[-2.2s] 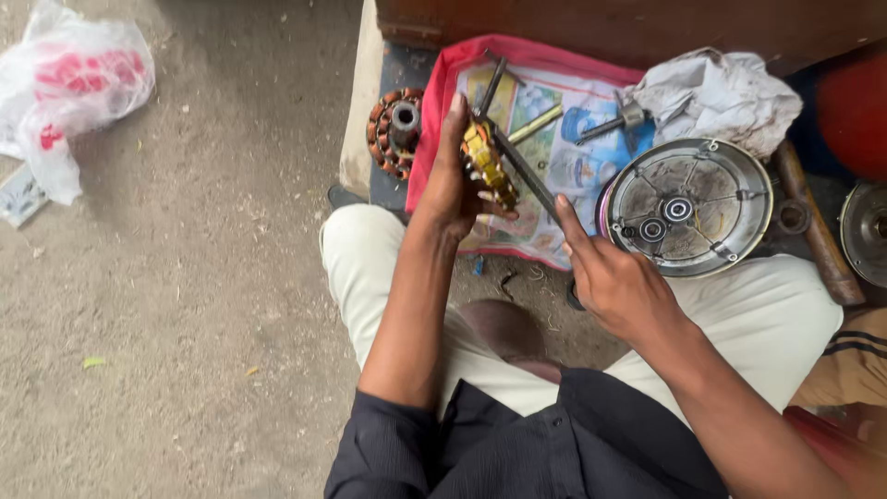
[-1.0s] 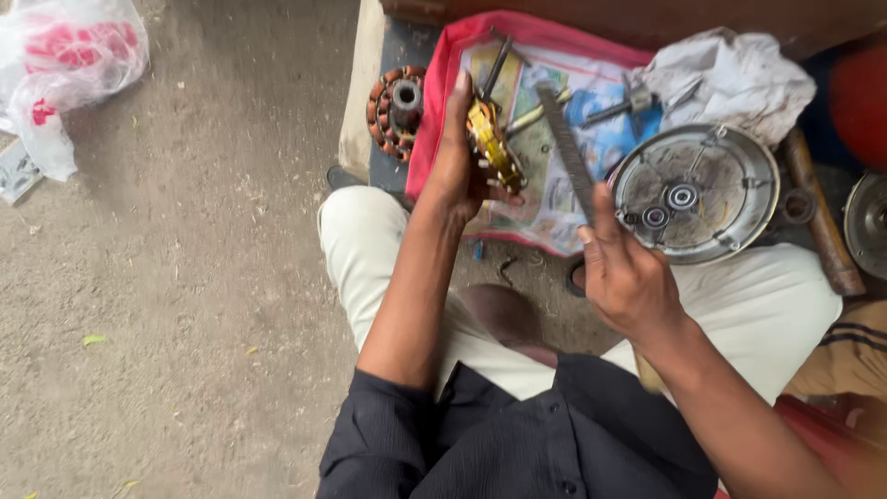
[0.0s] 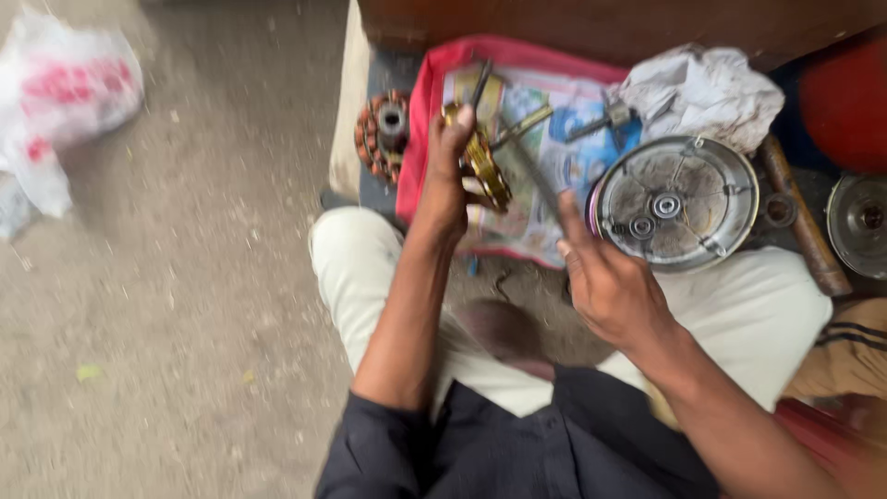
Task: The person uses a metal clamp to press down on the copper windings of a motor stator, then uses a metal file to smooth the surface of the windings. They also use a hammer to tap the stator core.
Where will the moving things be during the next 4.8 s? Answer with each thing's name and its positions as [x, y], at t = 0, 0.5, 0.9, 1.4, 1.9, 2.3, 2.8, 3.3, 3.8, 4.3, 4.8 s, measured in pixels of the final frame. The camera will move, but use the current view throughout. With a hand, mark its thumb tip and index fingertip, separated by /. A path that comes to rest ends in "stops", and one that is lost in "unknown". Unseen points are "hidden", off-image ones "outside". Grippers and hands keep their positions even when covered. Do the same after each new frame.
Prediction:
gold-rimmed motor stator with shaft: [484, 159] [481, 146] [476, 134] [479, 132] [479, 135] [483, 136] [478, 132] [486, 140] [477, 137] [467, 138] [472, 142]
flat metal file with wooden handle: [552, 202] [553, 199] [564, 200] [574, 202] [583, 206] [559, 196] [557, 190] [558, 196] [550, 192] [540, 196] [545, 207]
left hand: [462, 117]/[466, 106] [485, 137]/[447, 86] [492, 141]/[451, 79] [501, 155]/[452, 70] [510, 170]/[452, 76] [519, 177]/[455, 74] [527, 178]/[450, 70] [528, 205]/[455, 92] [526, 190]/[450, 71] [517, 200]/[449, 78] [516, 210]/[453, 89]
right hand: [562, 249]/[566, 192] [566, 254]/[578, 194] [570, 254]/[572, 226] [575, 248]/[595, 194] [573, 249]/[584, 197] [573, 247]/[588, 187] [573, 249]/[589, 204] [573, 249]/[593, 192] [569, 245]/[586, 185] [564, 249]/[578, 187] [563, 259]/[577, 208]

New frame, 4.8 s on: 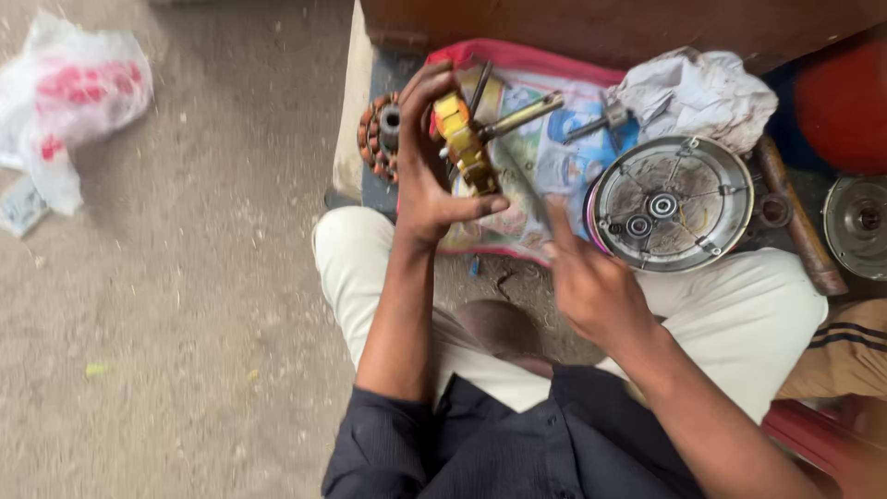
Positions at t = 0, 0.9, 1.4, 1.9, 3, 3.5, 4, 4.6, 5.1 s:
gold-rimmed motor stator with shaft: [466, 143] [466, 142] [456, 128] [474, 145] [499, 171] [458, 159] [460, 171] stops
flat metal file with wooden handle: [536, 205] [552, 200] [607, 182] [622, 106] [639, 103] [605, 189] [548, 199] [527, 208] [528, 203]
left hand: [508, 207]/[448, 93] [508, 204]/[447, 89] [500, 188]/[431, 68] [472, 189]/[447, 71] [421, 136]/[493, 112] [389, 140]/[455, 123] [398, 123]/[475, 133] [417, 123]/[468, 132] [421, 125]/[464, 130]
right hand: [555, 255]/[567, 205] [557, 243]/[574, 190] [584, 204]/[608, 165] [563, 102]/[596, 96] [584, 120]/[611, 97] [594, 231]/[622, 165] [556, 242]/[549, 185] [555, 258]/[553, 213] [549, 258]/[545, 218]

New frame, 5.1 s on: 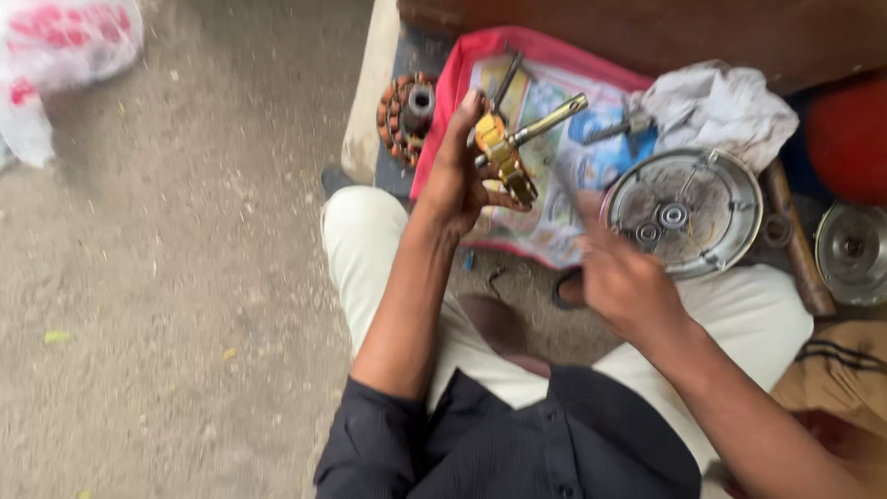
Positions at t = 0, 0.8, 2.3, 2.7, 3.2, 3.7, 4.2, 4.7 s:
gold-rimmed motor stator with shaft: [504, 157] [503, 146] [506, 149] [501, 153] [507, 141] [506, 137] [504, 135] [497, 135]
flat metal file with wooden handle: [574, 197] [561, 192] [549, 185] [587, 189] [584, 189] [594, 192] [595, 188] [602, 194]
left hand: [472, 105]/[505, 116] [482, 109]/[488, 91] [464, 93]/[504, 113] [464, 93]/[509, 111] [487, 110]/[480, 90] [507, 122]/[484, 77] [506, 131]/[481, 69] [501, 128]/[476, 62]
right hand: [588, 255]/[594, 214] [580, 246]/[596, 205] [571, 232]/[581, 172] [573, 224]/[589, 170] [574, 228]/[588, 190] [582, 228]/[602, 174] [583, 229]/[605, 182] [579, 231]/[595, 190]

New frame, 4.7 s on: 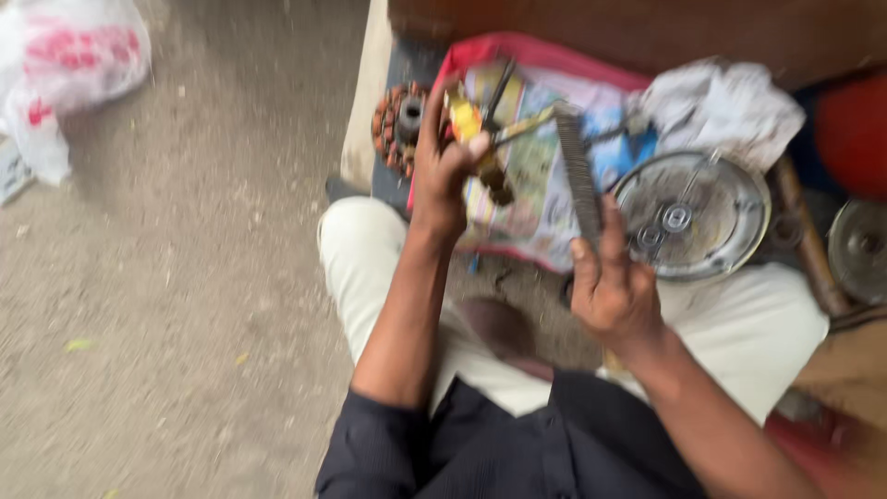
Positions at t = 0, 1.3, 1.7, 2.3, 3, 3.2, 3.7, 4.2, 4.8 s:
gold-rimmed motor stator with shaft: [480, 150] [483, 152] [478, 141] [470, 135] [469, 132] [471, 133] [475, 132] [479, 136] [496, 150]
flat metal file with wooden handle: [586, 205] [566, 195] [544, 189] [566, 196] [539, 190] [532, 193] [530, 195] [530, 198] [629, 129]
left hand: [481, 144]/[457, 77] [457, 122]/[461, 101] [485, 148]/[453, 78] [479, 158]/[443, 76] [480, 162]/[444, 74] [486, 160]/[448, 72] [485, 157]/[444, 72] [483, 160]/[447, 76] [488, 182]/[478, 74]
right hand: [566, 242]/[579, 201] [558, 231]/[572, 181] [559, 232]/[574, 180] [556, 235]/[577, 186] [555, 240]/[569, 200] [551, 238]/[565, 184] [548, 236]/[559, 184] [543, 236]/[554, 186] [575, 132]/[607, 116]

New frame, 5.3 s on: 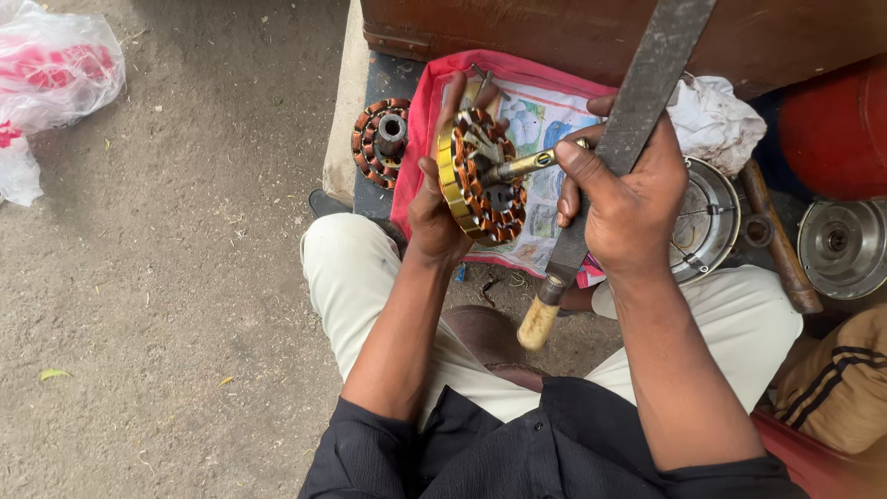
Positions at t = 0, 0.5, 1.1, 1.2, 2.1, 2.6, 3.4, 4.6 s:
gold-rimmed motor stator with shaft: [482, 177] [491, 171] [483, 160] [485, 161] [483, 157] [480, 151] stops
flat metal file with wooden handle: [624, 139] [626, 148] [551, 204] [574, 208] [535, 201] [536, 200] [536, 195] [549, 202]
left hand: [414, 155]/[463, 92] [467, 173]/[479, 111] [455, 140]/[463, 114] [459, 141]/[464, 114] [458, 141]/[452, 112] [463, 147]/[439, 106] [484, 160]/[441, 96] [481, 160]/[445, 95]
right hand: [564, 148]/[598, 114] [581, 172]/[604, 139] [561, 250]/[577, 196] [562, 248]/[581, 192] [554, 247]/[570, 190] [553, 241]/[568, 185] [551, 239]/[570, 182] [549, 240]/[559, 198]

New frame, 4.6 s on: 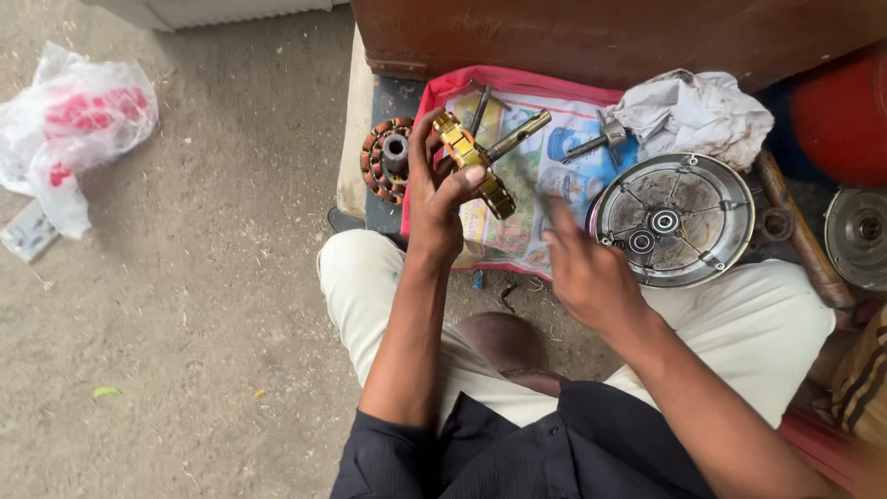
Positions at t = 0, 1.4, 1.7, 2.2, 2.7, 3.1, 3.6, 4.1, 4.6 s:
gold-rimmed motor stator with shaft: [475, 162] [492, 185] [494, 183] [487, 189] [499, 192] [495, 194] stops
flat metal file with wooden handle: [543, 211] [618, 136] [634, 137] [618, 143] [641, 156] [577, 224] [560, 219] [561, 222] [544, 218]
left hand: [471, 177]/[437, 116] [462, 188]/[481, 126] [483, 229]/[475, 116] [397, 174]/[472, 115] [460, 171]/[493, 153] [442, 156]/[497, 162] [440, 152]/[490, 160] [434, 151]/[484, 154] [436, 154]/[489, 150]
right hand: [547, 247]/[552, 207] [569, 149]/[591, 122] [580, 154]/[606, 115] [561, 166]/[590, 119] [616, 185]/[651, 122] [589, 266]/[597, 214] [581, 258]/[577, 213] [567, 256]/[577, 208] [563, 260]/[565, 211]

